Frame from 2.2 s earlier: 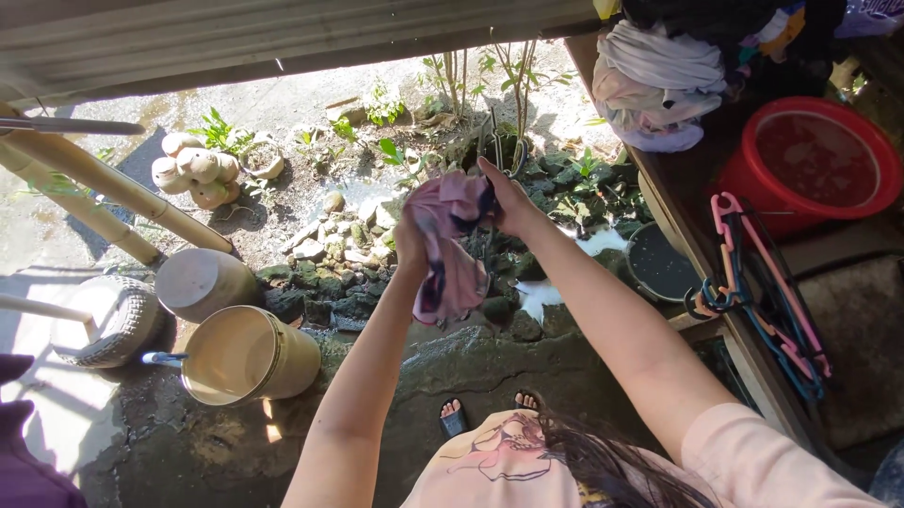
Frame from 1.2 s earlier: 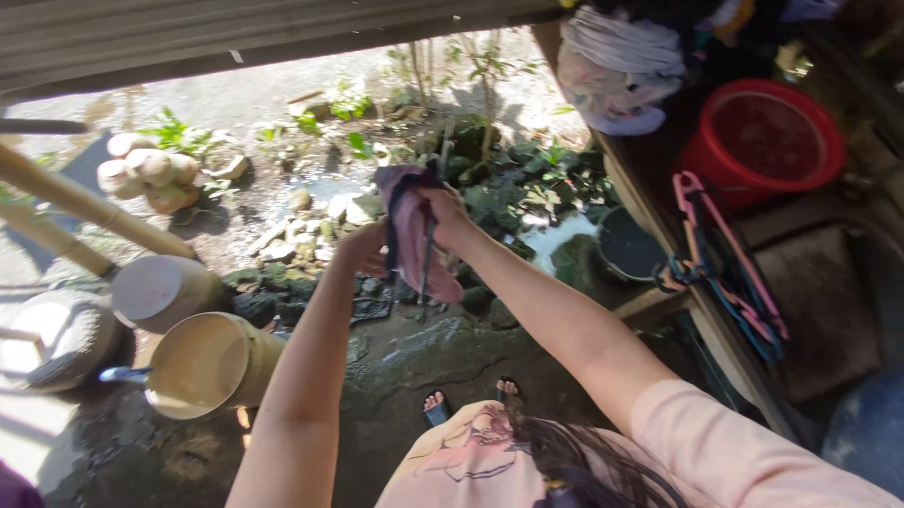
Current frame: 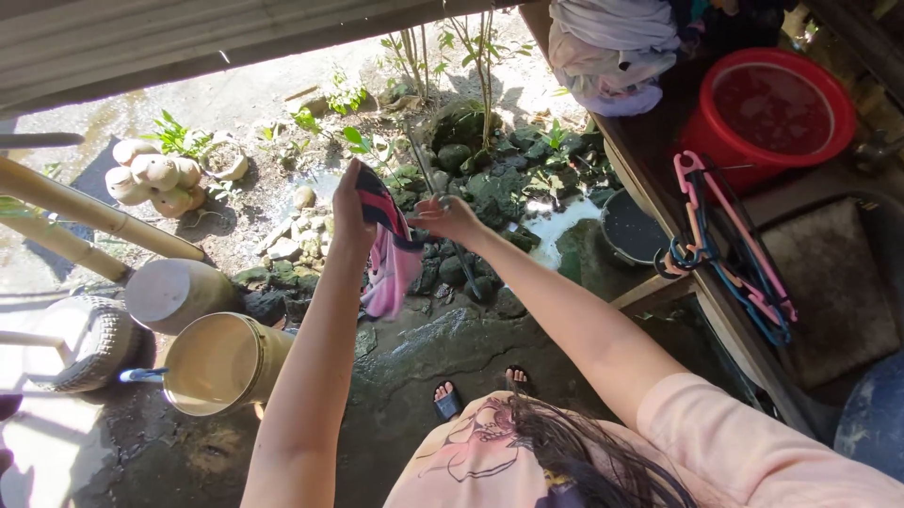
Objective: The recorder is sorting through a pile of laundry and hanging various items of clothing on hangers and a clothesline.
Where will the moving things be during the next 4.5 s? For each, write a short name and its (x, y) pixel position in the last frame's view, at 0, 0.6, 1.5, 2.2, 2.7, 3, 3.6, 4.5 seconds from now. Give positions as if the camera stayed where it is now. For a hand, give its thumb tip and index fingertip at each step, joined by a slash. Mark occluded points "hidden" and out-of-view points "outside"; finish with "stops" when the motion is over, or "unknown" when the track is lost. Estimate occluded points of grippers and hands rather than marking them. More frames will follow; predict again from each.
pink jersey with navy trim: (388, 247) (397, 241) (384, 255) (359, 274) (384, 268) (389, 279) (354, 275) (361, 264)
dark teal plastic hanger: (441, 212) (457, 159) (416, 197) (394, 208) (398, 196) (424, 171) (336, 197) (335, 190)
left hand: (353, 160)/(364, 171) (305, 198)/(302, 204) (307, 172)/(320, 187) (343, 193)/(335, 195) (364, 205)/(348, 217) (373, 196)/(362, 202) (283, 239)/(277, 244) (281, 217)/(271, 217)
right hand: (413, 218)/(428, 215) (439, 174)/(439, 178) (421, 208)/(417, 202) (379, 202)/(374, 215) (402, 223)/(428, 221) (387, 241)/(379, 244) (411, 212)/(426, 213) (387, 187)/(384, 158)

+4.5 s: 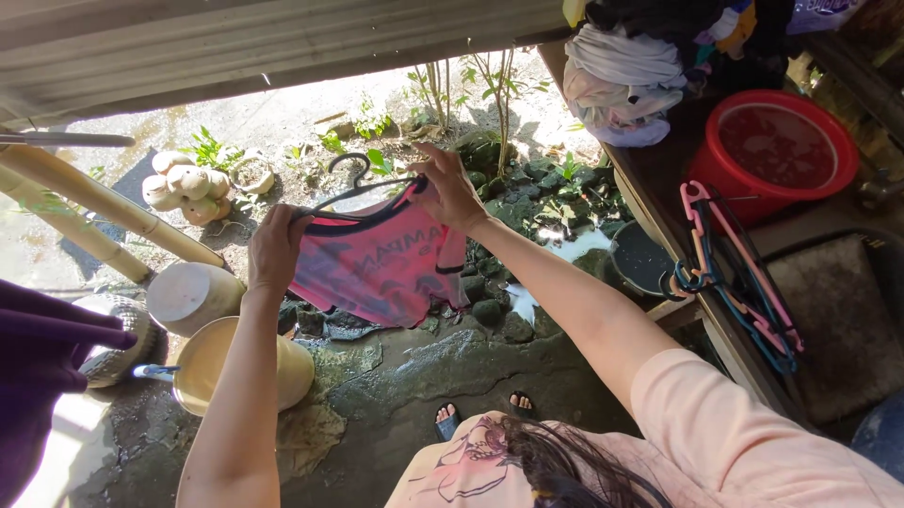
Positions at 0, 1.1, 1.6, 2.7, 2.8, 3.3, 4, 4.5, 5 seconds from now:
pink jersey with navy trim: (379, 265) (308, 364) outside outside outside hidden hidden hidden hidden
dark teal plastic hanger: (360, 195) (215, 324) outside hidden hidden hidden hidden hidden hidden
left hand: (309, 216)/(300, 217) (164, 404)/(159, 395) outside unknown
right hand: (409, 195)/(409, 168) (260, 289)/(266, 292) outside/(12, 496) unknown

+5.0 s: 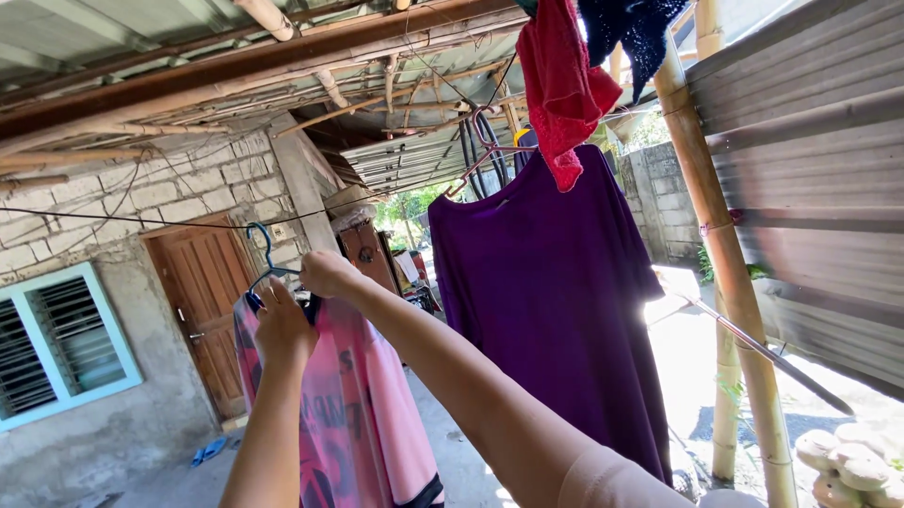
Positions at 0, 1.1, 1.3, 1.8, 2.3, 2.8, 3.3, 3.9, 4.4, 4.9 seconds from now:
pink jersey with navy trim: (353, 402) (414, 355) (408, 355) (415, 383) (485, 379) (485, 379) hidden hidden hidden hidden
dark teal plastic hanger: (274, 272) (371, 238) (372, 243) (399, 246) hidden hidden hidden hidden hidden hidden
left hand: (304, 325)/(268, 277) (370, 298)/(365, 254) (383, 304)/(375, 257) (407, 301)/(397, 278) (634, 475)/(635, 452) outside unknown
right hand: (303, 275)/(306, 276) (401, 240)/(402, 239) (402, 246)/(403, 244) (440, 277)/(426, 251) (625, 457)/(616, 431) outside unknown

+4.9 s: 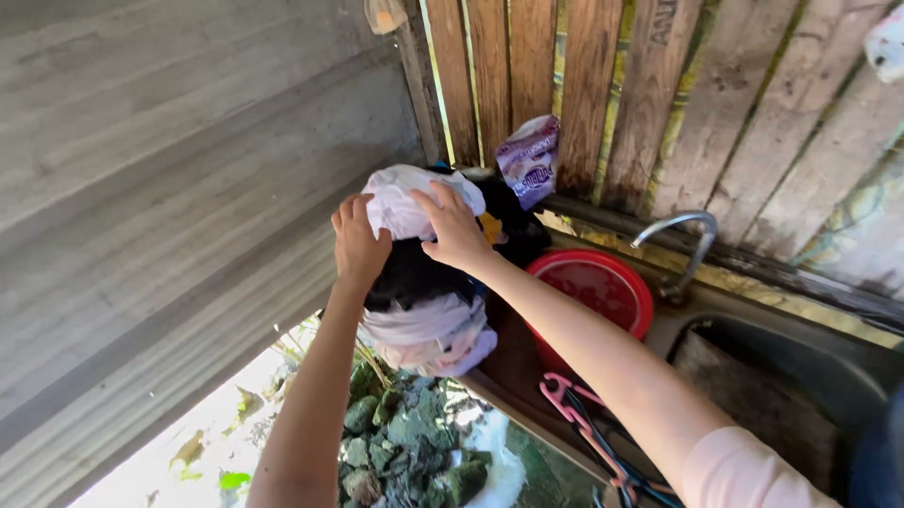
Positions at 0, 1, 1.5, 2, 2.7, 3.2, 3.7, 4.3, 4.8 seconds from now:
white jersey with chest stripes: (417, 200) (408, 198) (397, 191) (468, 213) (598, 385) outside outside outside outside
black plastic hanger: hidden hidden hidden hidden hidden (692, 482) (683, 471) outside outside
left hand: (382, 231)/(373, 197) (384, 240)/(369, 199) (405, 238)/(350, 190) (434, 263)/(385, 236) (518, 347)/(529, 328) (559, 470)/(592, 435) (514, 500)/(541, 459) outside/(504, 492) outside
right hand: (423, 244)/(411, 190) (421, 244)/(419, 189) (418, 221)/(431, 193) (468, 242)/(497, 212) (571, 400)/(570, 332) (670, 468)/(648, 442) (678, 504)/(670, 479) outside/(710, 491) outside

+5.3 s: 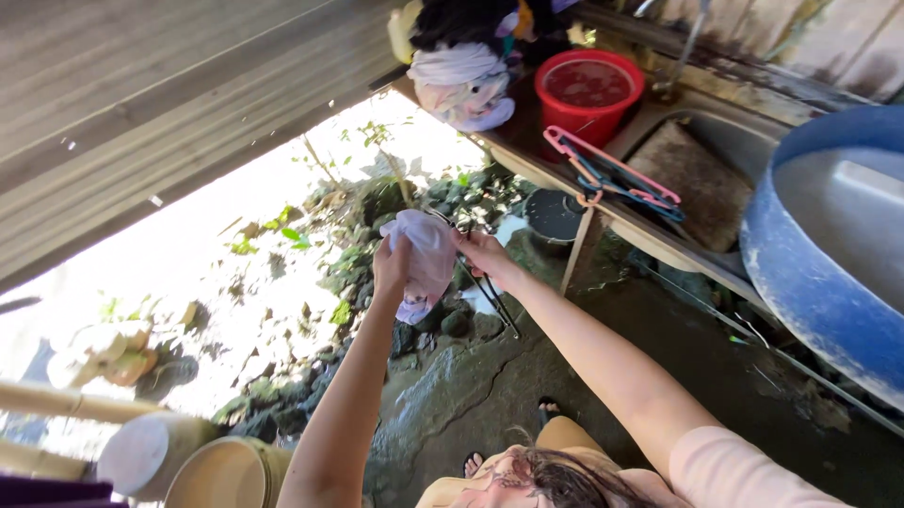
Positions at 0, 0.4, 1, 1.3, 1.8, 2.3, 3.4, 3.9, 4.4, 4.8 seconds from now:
white jersey with chest stripes: (420, 258) (406, 287) (427, 316) (424, 313) (423, 306) (407, 298) (434, 301) (422, 299) (411, 318) (388, 313)
black plastic hanger: (477, 271) (451, 254) (443, 275) (397, 227) (434, 231) (414, 238) (411, 254) (427, 247) (442, 237) (424, 241)
left hand: (403, 235)/(403, 232) (386, 259)/(364, 267) (375, 244)/(379, 236) (392, 272)/(384, 275) (335, 290)/(336, 304) (328, 264)/(328, 257) (391, 256)/(359, 247) (404, 265)/(412, 294) (370, 312)/(352, 299) (293, 292)/(306, 290)
right hand: (453, 238)/(455, 247) (438, 256)/(432, 251) (406, 259)/(409, 253) (405, 236)/(404, 235) (430, 250)/(433, 240) (436, 269)/(437, 250) (396, 239)/(398, 252) (416, 231)/(422, 242) (429, 229)/(438, 240) (425, 252)/(431, 251)

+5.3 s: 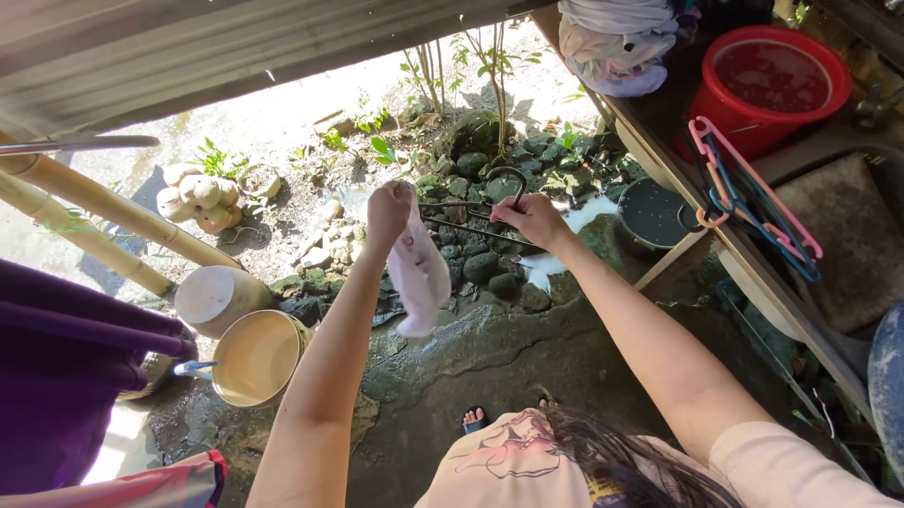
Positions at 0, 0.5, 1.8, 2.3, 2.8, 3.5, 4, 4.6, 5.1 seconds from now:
white jersey with chest stripes: (418, 268) (403, 289) (415, 259) (419, 253) (422, 240) (437, 246) (453, 250) (458, 234) (421, 239)
black plastic hanger: (477, 212) (455, 217) (454, 147) (411, 159) (410, 160) (417, 155) (408, 166) (361, 115) (263, 75)
left hand: (405, 184)/(407, 192) (397, 190)/(398, 199) (401, 174)/(392, 188) (366, 185)/(354, 200) (357, 181)/(344, 197) (372, 165)/(353, 173) (355, 211)/(342, 187) (345, 185)/(294, 118) (291, 169)/(214, 88)
right hand: (495, 211)/(495, 220) (470, 211)/(471, 224) (460, 256)/(454, 259) (463, 193)/(464, 209) (506, 215)/(518, 199) (474, 200)/(471, 180) (454, 165)/(447, 174) (414, 133)/(400, 136) (319, 105)/(303, 107)

